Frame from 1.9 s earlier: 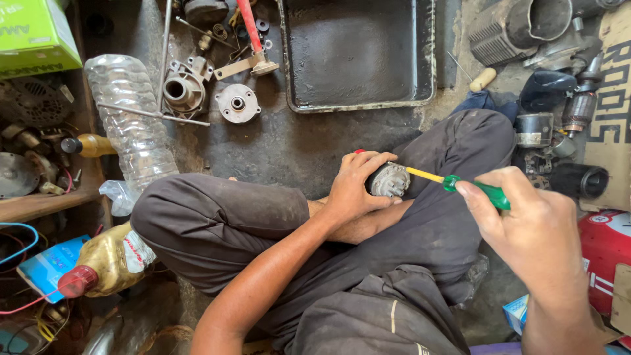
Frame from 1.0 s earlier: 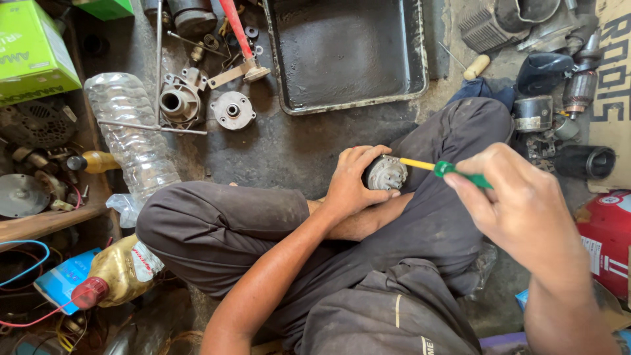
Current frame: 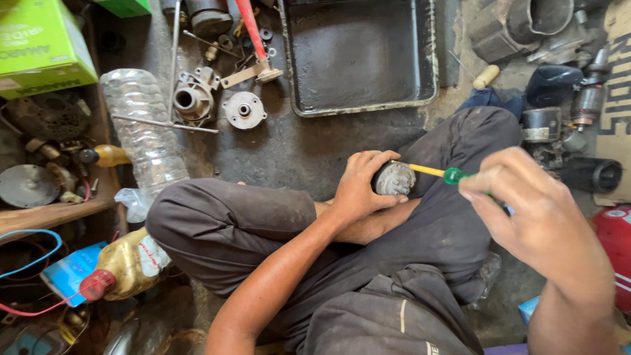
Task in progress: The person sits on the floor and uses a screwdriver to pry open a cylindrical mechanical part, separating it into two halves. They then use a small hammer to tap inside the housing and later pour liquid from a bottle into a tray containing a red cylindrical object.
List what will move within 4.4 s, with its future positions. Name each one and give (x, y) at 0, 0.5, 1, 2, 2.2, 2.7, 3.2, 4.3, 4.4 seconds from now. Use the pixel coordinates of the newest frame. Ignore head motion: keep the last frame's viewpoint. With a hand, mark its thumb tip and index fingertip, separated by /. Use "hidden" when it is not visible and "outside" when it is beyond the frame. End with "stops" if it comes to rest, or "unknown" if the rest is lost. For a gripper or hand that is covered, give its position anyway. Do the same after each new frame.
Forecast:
right hand: (460, 194)/(464, 180) (463, 201)/(465, 188) (466, 191)/(479, 179) (469, 188)/(491, 162) (478, 191)/(476, 188) (467, 176)/(491, 155) (466, 183)/(477, 172) (462, 180)/(481, 174) (458, 195)/(461, 192)

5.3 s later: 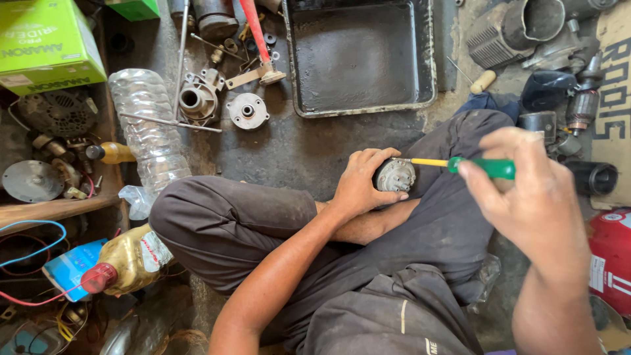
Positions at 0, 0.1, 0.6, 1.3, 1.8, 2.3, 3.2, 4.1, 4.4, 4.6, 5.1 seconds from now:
green-handled screwdriver with yellow shaft: (456, 165) (453, 167) (450, 159) (460, 176) (419, 177) (408, 177) (410, 186) (419, 177) (415, 181) (412, 188) (417, 184)
black cylindrical housing half with grey end cap: (394, 176) (394, 176) (395, 173) (371, 172) stops
left hand: (403, 199)/(397, 154) (403, 199)/(396, 154) (403, 194)/(395, 152) (389, 184)/(361, 150) (388, 175)/(353, 152) (390, 176)/(354, 151) (389, 176)/(357, 153) stops
right hand: (464, 167)/(497, 143) (454, 173)/(475, 156) (460, 165)/(499, 132) (469, 182)/(512, 161) (420, 184)/(446, 174) (406, 186)/(428, 175) (414, 214)/(418, 199) (418, 201)/(435, 171) (422, 208)/(427, 179) (421, 218)/(421, 203) (418, 213)/(430, 185)

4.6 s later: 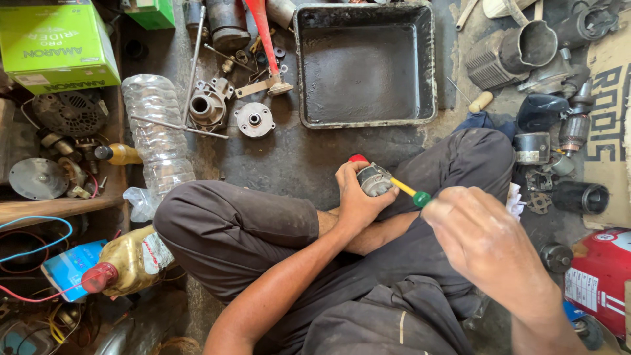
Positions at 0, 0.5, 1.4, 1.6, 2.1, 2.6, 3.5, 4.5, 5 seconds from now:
green-handled screwdriver with yellow shaft: (421, 199) (426, 195) (430, 203) (429, 201) (433, 200) (433, 201) (431, 179) (436, 203) (436, 204)
right hand: (430, 228)/(430, 214) (426, 223)/(438, 196) (405, 186)/(415, 180) (407, 184)/(421, 176) (404, 180)/(419, 176) (408, 181)/(423, 175) (414, 182)/(422, 183) (409, 186)/(426, 181) (408, 184)/(416, 181)

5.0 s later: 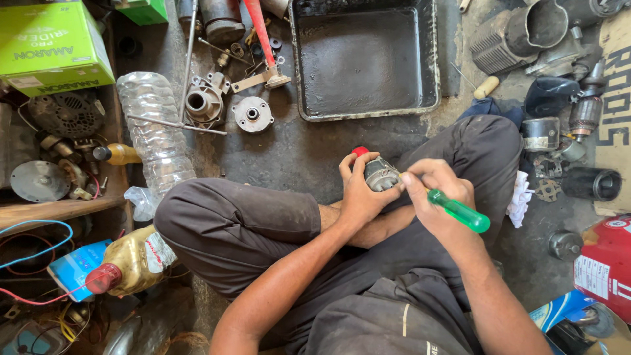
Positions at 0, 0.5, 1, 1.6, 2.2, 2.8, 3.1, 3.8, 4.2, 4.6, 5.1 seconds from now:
green-handled screwdriver with yellow shaft: (436, 197) (435, 198) (439, 196) (436, 190) (437, 198) (435, 194) (437, 196) (500, 153) (542, 123) (477, 106) (458, 97)
black cylindrical housing half with grey end cap: (382, 176) (382, 176) (382, 175) (381, 175) (381, 175) (381, 175) (382, 175) (385, 179) (378, 175) (364, 172) (361, 168)
silver housing half with red cap: (361, 152) (361, 152) (361, 152) (361, 153) (361, 153) (361, 152) (361, 153) (369, 155) (359, 153) (343, 151) (343, 157)
left hand: (400, 189)/(374, 155) (400, 188)/(374, 155) (401, 188)/(374, 155) (400, 188)/(374, 155) (399, 189)/(375, 155) (401, 189)/(374, 155) (400, 189)/(374, 155) (402, 190)/(377, 157) (386, 172)/(369, 154) (347, 155)/(350, 145) (330, 142)/(345, 142)
right hand: (407, 177)/(416, 175) (407, 176)/(417, 172) (411, 174)/(421, 173) (408, 179)/(416, 182) (408, 180)/(418, 173) (407, 179)/(419, 169) (410, 179)/(416, 159) outside (505, 117)/(534, 112) (426, 144)/(446, 115) (350, 187)/(367, 142)

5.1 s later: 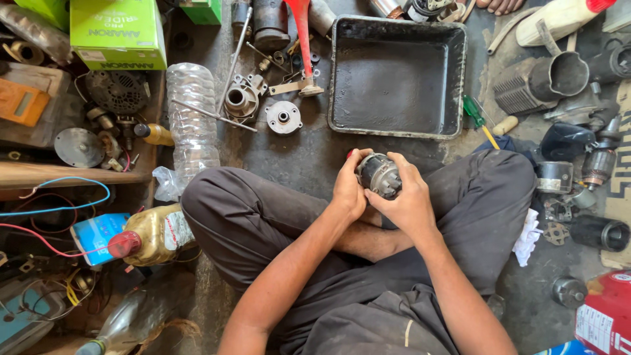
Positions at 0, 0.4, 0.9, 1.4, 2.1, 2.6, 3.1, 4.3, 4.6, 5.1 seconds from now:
black cylindrical housing half with grey end cap: (382, 177) (413, 176) (438, 183) (446, 191) (441, 196) (424, 195) (396, 197) (411, 195) (409, 196) (403, 188)
silver housing half with red cap: (365, 166) (370, 164) (374, 163) (382, 162) (383, 160) (381, 153) stops
left hand: (355, 150)/(369, 152) (348, 148)/(365, 146) (350, 152)/(374, 146) (371, 164)/(374, 150) (378, 162)/(359, 140) (402, 178)/(422, 172) (382, 166)/(403, 170) (386, 163)/(423, 167) (384, 174)/(419, 170) (381, 159)/(411, 157)
right hand: (370, 192)/(393, 152) (410, 191)/(416, 155) (473, 187)/(424, 161) (484, 193)/(427, 168) (479, 199)/(422, 171) (455, 201)/(415, 178) (380, 220)/(412, 169) (394, 205)/(422, 197) (384, 207)/(436, 205) (382, 200)/(420, 195)

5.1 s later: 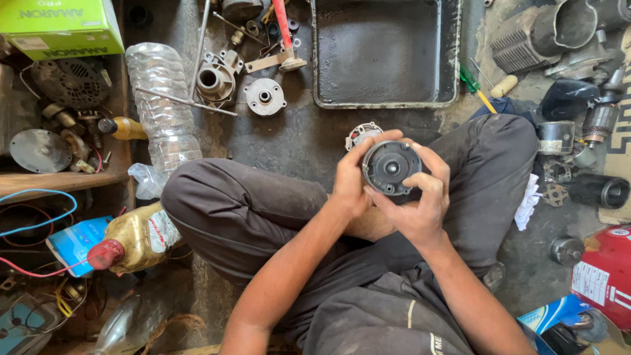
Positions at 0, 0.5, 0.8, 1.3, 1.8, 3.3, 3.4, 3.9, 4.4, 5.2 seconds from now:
black cylindrical housing half with grey end cap: (391, 169) (389, 151) (384, 152) (308, 132) (355, 146) (358, 151) (359, 151) (360, 153) (371, 161) (387, 164)
left hand: (367, 138)/(399, 133) (366, 125)/(395, 120) (360, 122)/(393, 117) (280, 112)/(310, 97) (331, 119)/(358, 112) (337, 126)/(364, 119) (336, 126)/(365, 119) (336, 124)/(370, 118) (353, 131)/(377, 130) (366, 133)/(390, 130)
right hand: (370, 184)/(410, 177) (367, 172)/(415, 154) (367, 173)/(414, 147) (395, 152)/(396, 145) (383, 155)/(385, 146) (405, 146)/(415, 139) (425, 122)/(434, 116) (414, 120)/(417, 109) (386, 151)/(391, 141) (415, 145)/(426, 135)

